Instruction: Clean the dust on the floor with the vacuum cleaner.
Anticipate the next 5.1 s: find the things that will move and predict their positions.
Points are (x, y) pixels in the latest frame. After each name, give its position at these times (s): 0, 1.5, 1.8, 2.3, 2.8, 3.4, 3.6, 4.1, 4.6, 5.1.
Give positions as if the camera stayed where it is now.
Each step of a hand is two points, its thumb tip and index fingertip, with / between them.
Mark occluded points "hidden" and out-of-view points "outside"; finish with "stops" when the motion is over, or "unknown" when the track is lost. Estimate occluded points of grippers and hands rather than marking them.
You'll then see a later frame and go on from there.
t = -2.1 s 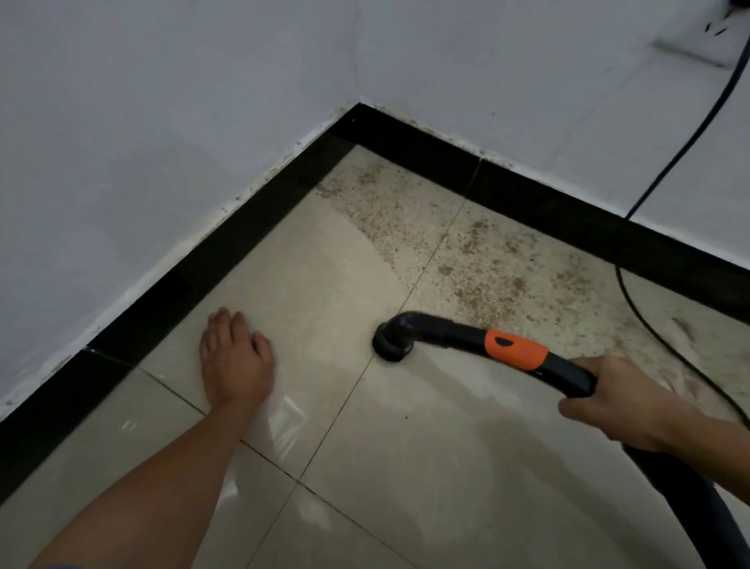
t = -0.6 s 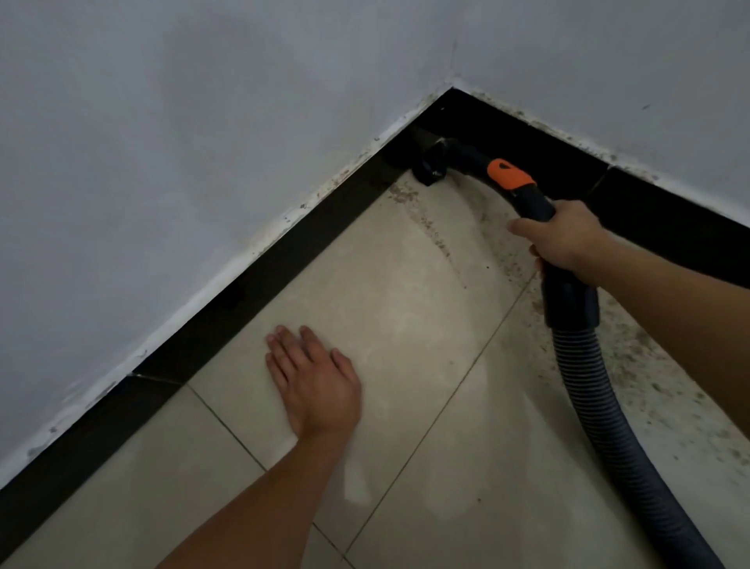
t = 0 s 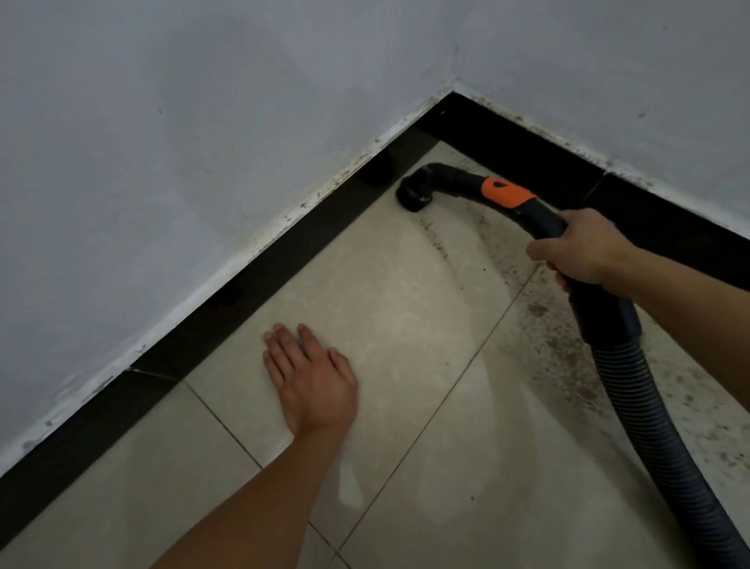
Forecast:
black and orange vacuum hose handle with brush nozzle: (506, 192) (671, 433) (720, 568) outside (629, 247) (516, 161) (525, 163) (573, 188) (639, 250) (525, 208)
left hand: (329, 352)/(296, 333) (328, 355)/(295, 334) (326, 361)/(297, 337) (392, 362)/(369, 334) (387, 355)/(371, 329) stops
right hand: (527, 252)/(539, 246) outside/(748, 512) outside outside (640, 315)/(656, 313) (519, 215)/(539, 206) (530, 218)/(550, 209) (596, 250)/(611, 245) (671, 323)/(683, 314) (548, 253)/(573, 238)

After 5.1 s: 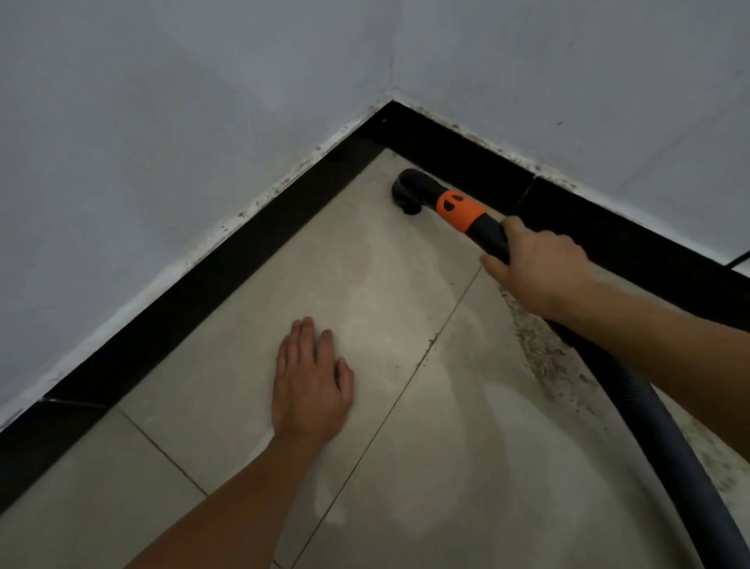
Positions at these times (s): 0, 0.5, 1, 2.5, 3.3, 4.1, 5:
black and orange vacuum hose handle with brush nozzle: (461, 211) (416, 186) (438, 125) (470, 120) (337, 288) (511, 207) (523, 243)
left hand: (338, 361)/(321, 340) (338, 361)/(321, 338) (339, 361)/(320, 340) (336, 364)/(323, 341) (239, 440)/(235, 415) (350, 399)/(333, 375) (350, 400)/(331, 376)
right hand: (484, 253)/(506, 239) (452, 226)/(454, 199) (477, 169)/(489, 138) (465, 161)/(475, 174) (355, 359)/(373, 351) (510, 249)/(526, 252) (551, 308)/(560, 297)

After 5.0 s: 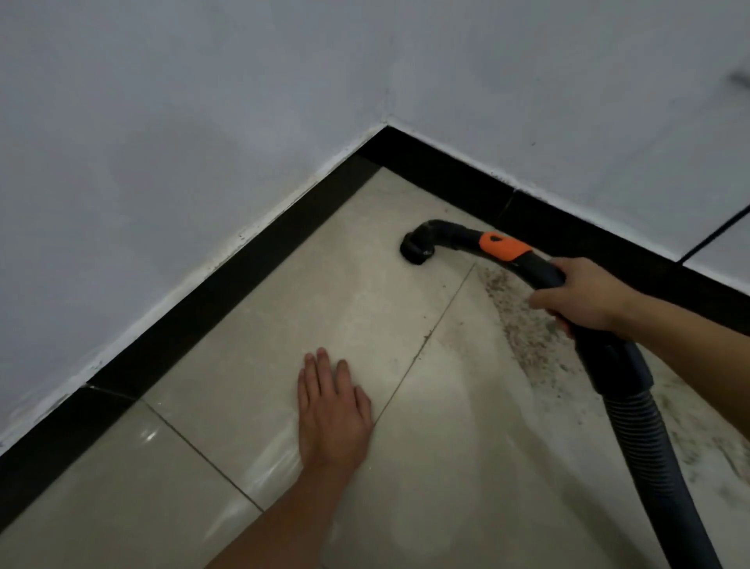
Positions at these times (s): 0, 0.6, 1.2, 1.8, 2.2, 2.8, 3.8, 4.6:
black and orange vacuum hose handle with brush nozzle: (504, 246) (629, 384) (571, 371) (598, 394) (513, 267) (541, 240) (623, 275) (659, 315)
left hand: (354, 390)/(336, 370) (354, 394)/(337, 372) (354, 393)/(337, 370) (344, 401)/(335, 374) (372, 374)/(353, 353) stops
right hand: (530, 302)/(537, 292) (685, 469)/(689, 448) (601, 453)/(608, 436) (651, 466)/(654, 446) (547, 314)/(559, 298) (578, 282)/(592, 263) (646, 339)/(654, 331) (685, 384)/(694, 369)

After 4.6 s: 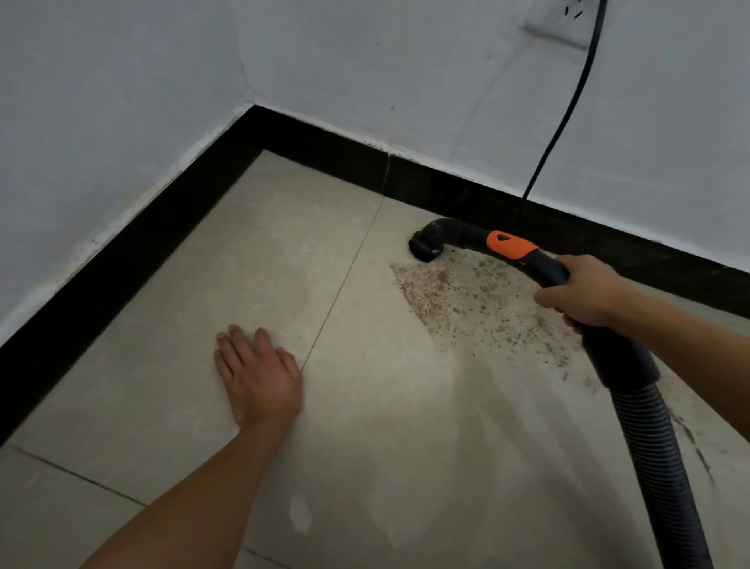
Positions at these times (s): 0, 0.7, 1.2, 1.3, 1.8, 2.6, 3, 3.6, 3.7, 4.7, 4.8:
black and orange vacuum hose handle with brush nozzle: (511, 245) (485, 271) (584, 331) (594, 347) (539, 334) (453, 226) (565, 256) (537, 249) (524, 254) (597, 293) (601, 303)
left hand: (275, 358)/(257, 344) (326, 369)/(306, 346) (329, 370)/(304, 350) (325, 374)/(304, 349) (318, 377)/(305, 353) (321, 372)/(306, 351) (320, 376)/(305, 352) stops
right hand: (536, 299)/(542, 285) (516, 328)/(518, 313) (628, 398)/(625, 378) (641, 419)/(639, 398) (565, 405)/(574, 392) (495, 266)/(495, 244) (589, 312)/(603, 296) (547, 308)/(554, 295) (543, 312)/(548, 298) (616, 358)/(623, 342) (636, 369)/(641, 352)

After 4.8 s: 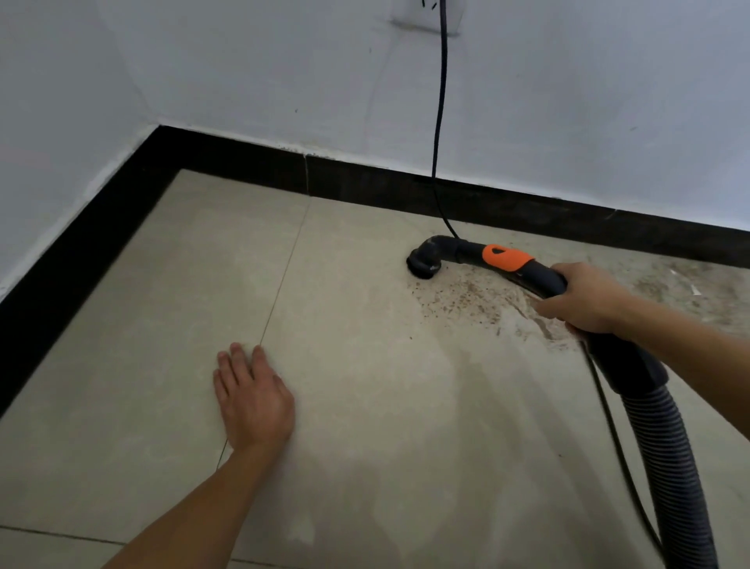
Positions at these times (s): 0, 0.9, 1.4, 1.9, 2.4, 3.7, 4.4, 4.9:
black and orange vacuum hose handle with brush nozzle: (506, 258) (542, 345) (452, 288) (552, 352) (503, 313) (538, 253) (587, 294) (622, 335)
left hand: (267, 382)/(254, 360) (339, 363)/(330, 338) (339, 363)/(332, 337) (336, 366)/(329, 340) (334, 366)/(329, 341) (340, 362)/(331, 339) stops
right hand: (543, 309)/(545, 294) (580, 414)/(584, 400) (482, 344)/(487, 329) (595, 422)/(600, 407) (537, 371)/(549, 356) (549, 308)/(558, 294) (616, 356)/(621, 345) (674, 406)/(675, 392)

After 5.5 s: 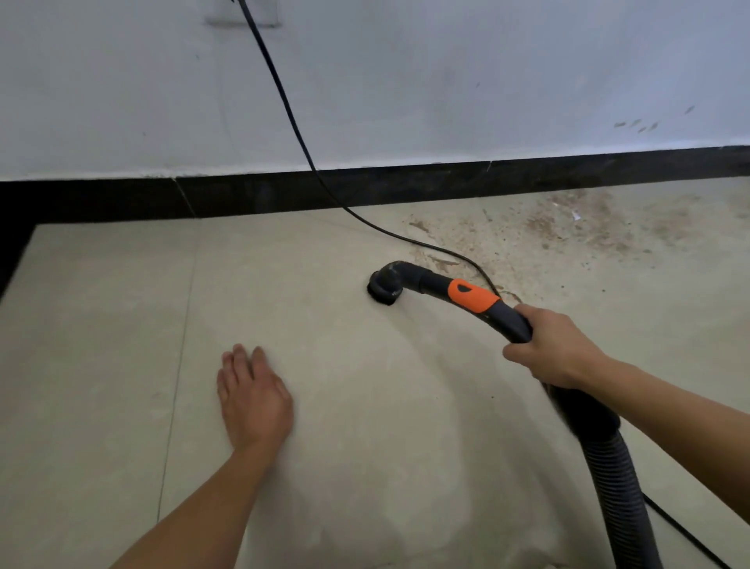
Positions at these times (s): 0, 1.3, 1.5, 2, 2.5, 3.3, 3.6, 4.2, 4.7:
black and orange vacuum hose handle with brush nozzle: (472, 296) (567, 329) (649, 397) (576, 378) (570, 329) (505, 277) (480, 264) (641, 341) (673, 371)
left hand: (269, 381)/(254, 361) (276, 384)/(253, 367) (305, 381)/(294, 352) (360, 367)/(355, 341) (361, 364)/(354, 339) (361, 367)/(353, 340) (361, 366)/(354, 340) (368, 362)/(356, 343) (368, 366)/(356, 345)
right hand: (511, 350)/(514, 337) (625, 388)/(626, 371) (725, 479)/(726, 462) (616, 444)/(629, 428) (590, 392)/(602, 385) (523, 330)/(532, 319) (503, 316)/(511, 304) (671, 417)/(682, 408) (691, 449)/(701, 443)

